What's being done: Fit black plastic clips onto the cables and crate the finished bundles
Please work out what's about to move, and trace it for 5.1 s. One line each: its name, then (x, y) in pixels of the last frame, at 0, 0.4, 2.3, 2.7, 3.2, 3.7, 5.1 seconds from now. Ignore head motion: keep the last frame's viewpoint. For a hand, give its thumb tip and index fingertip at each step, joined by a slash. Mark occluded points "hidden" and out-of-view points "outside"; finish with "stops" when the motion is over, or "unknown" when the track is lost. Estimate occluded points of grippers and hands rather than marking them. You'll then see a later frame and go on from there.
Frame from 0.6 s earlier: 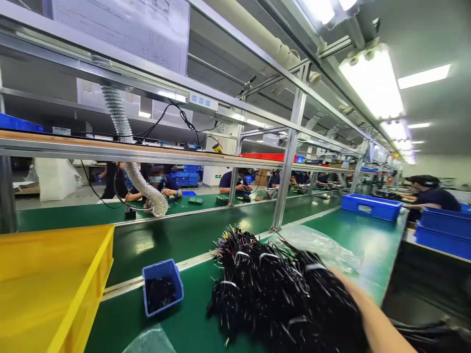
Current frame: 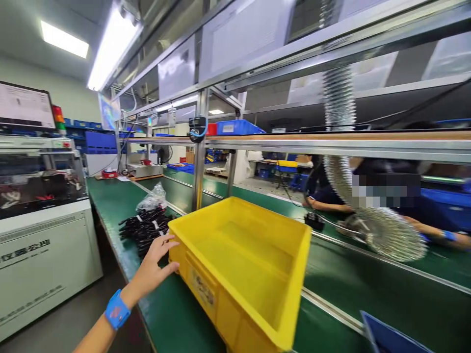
yellow plastic crate: (239, 265) (251, 239) (238, 250) stops
tied black cable bundle: (140, 227) (150, 220) (194, 186) (251, 227) (253, 243) (240, 239) (219, 234)
tied black cable bundle: (151, 240) (151, 240) (239, 210) (281, 256) (281, 259) hidden (237, 248)
left hand: (177, 259)/(179, 243) (145, 218)/(144, 216) (195, 182)/(195, 181) (256, 230)/(249, 220) (256, 246)/(253, 237) (241, 237)/(237, 230) (155, 231)/(157, 211)

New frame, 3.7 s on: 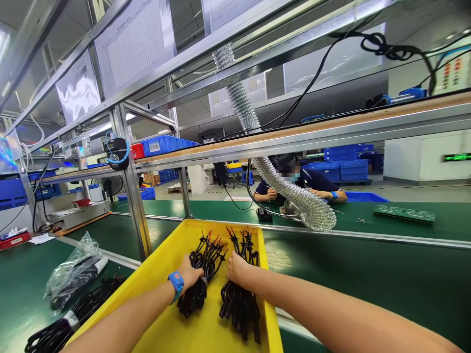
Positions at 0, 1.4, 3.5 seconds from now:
yellow plastic crate: (195, 294) (195, 294) outside
tied black cable bundle: (199, 277) (175, 281) (175, 281)
tied black cable bundle: (74, 319) (73, 321) outside
left hand: (200, 272)/(194, 263) (62, 334)/(71, 289) outside

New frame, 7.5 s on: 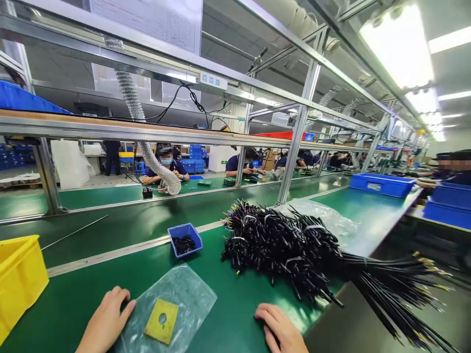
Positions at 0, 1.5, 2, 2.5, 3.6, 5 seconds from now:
black cable bundle with red wire tips: (254, 224) (258, 222) (260, 223) (277, 224) hidden (210, 263)
small blue bin of clips: (185, 240) hidden (138, 250) stops
right hand: (263, 324)/(252, 320) (271, 209)/(272, 209) (269, 239)/(263, 209) (274, 226)/(262, 201) unknown

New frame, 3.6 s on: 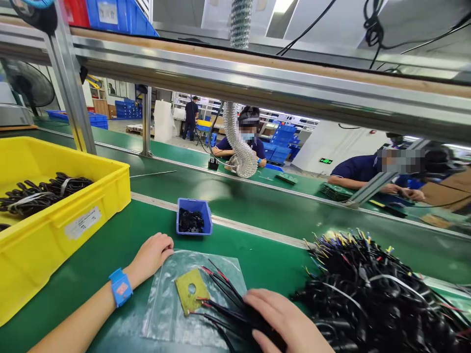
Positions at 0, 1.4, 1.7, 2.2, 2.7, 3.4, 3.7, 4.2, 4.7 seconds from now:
single black cable: hidden (210, 294) (210, 295) (209, 297) (210, 299) (213, 284) (214, 283) (218, 276) (218, 274)
small black plastic clip: hidden hidden hidden hidden (191, 230) (185, 265) (187, 263) (198, 263) (200, 261)
left hand: (172, 250)/(171, 255) (174, 241)/(177, 243) (196, 227)/(197, 226) (189, 226)/(193, 231) (189, 230)/(194, 231) (189, 268)/(188, 270) (186, 262)/(191, 265) (200, 262)/(200, 260) (204, 265)/(200, 259)

